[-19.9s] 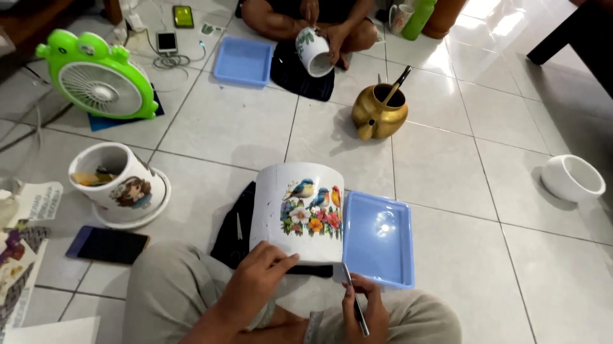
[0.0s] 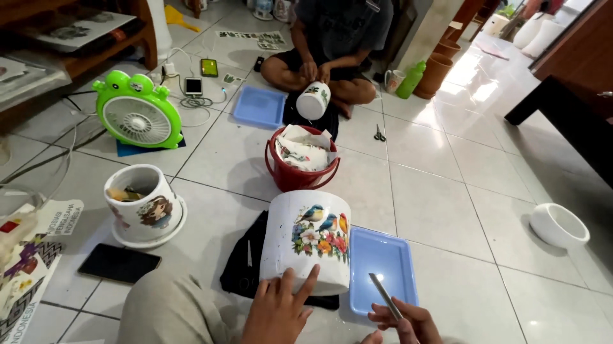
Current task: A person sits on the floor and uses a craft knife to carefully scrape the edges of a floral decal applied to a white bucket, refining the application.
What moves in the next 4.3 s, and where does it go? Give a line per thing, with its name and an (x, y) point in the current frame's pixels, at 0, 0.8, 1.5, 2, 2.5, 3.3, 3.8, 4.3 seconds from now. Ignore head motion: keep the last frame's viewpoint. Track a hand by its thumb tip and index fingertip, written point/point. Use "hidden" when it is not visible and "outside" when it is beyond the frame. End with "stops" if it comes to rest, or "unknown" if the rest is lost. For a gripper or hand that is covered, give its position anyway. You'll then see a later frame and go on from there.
silver craft knife: (389, 302) (360, 272) (353, 272) (347, 278) (353, 278) (353, 234) stops
white bucket with bird and flower decal: (306, 243) (310, 230) stops
left hand: (312, 311)/(317, 266) (315, 300)/(320, 258) (296, 277)/(319, 253) (292, 276)/(317, 251) (294, 279)/(317, 253) (318, 297)/(318, 255) (305, 283)/(317, 253) (294, 287)/(319, 256)
right hand: (404, 317)/(391, 302) (350, 268)/(354, 268) (347, 265)/(348, 273) (340, 271)/(342, 276) (345, 270)/(348, 277) (344, 236)/(347, 236) stops

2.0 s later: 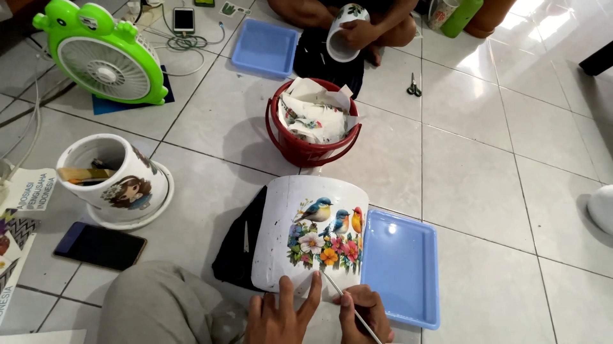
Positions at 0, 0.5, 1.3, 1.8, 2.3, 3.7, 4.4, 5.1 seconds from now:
silver craft knife: (352, 309) (359, 313) (365, 258) (365, 258) (365, 257) (361, 254) (364, 262) (365, 275)
left hand: (283, 297)/(316, 273) (286, 302)/(316, 276) (314, 322)/(317, 278) (299, 311)/(316, 278) (285, 314)/(318, 280) (325, 332)/(319, 283) (334, 343)/(316, 280) (283, 327)/(309, 280)
right hand: (344, 298)/(346, 305) (350, 302)/(353, 310) (352, 260)/(356, 260) (350, 262)/(355, 260) (351, 263)/(355, 259) (352, 263)/(352, 256) (351, 268)/(355, 264) (355, 274)/(358, 274)

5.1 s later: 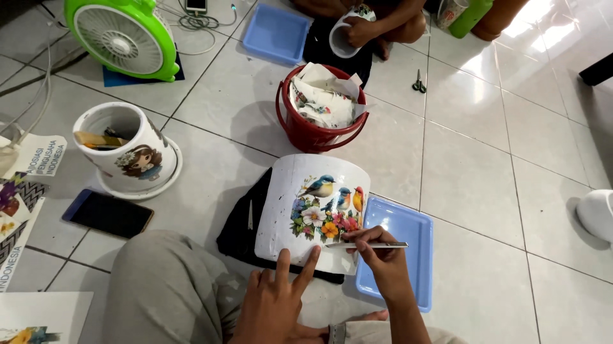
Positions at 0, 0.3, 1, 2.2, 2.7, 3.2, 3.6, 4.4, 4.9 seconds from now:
silver craft knife: (367, 246) (366, 246) (383, 254) (353, 282) (344, 289) (346, 281) (344, 280) (335, 286) (338, 290)
left hand: (286, 291)/(314, 247) (297, 300)/(313, 247) (293, 288)/(309, 251) (317, 273)/(340, 213) (340, 187)/(339, 145) (329, 228)/(324, 147) stops
right hand: (357, 244)/(360, 245) (356, 245)/(357, 244) (376, 249)/(373, 254) (343, 273)/(351, 263) (337, 282)/(346, 270) (335, 274)/(343, 257) (332, 275)/(340, 257) (324, 280)/(333, 263) (328, 282)/(336, 268)

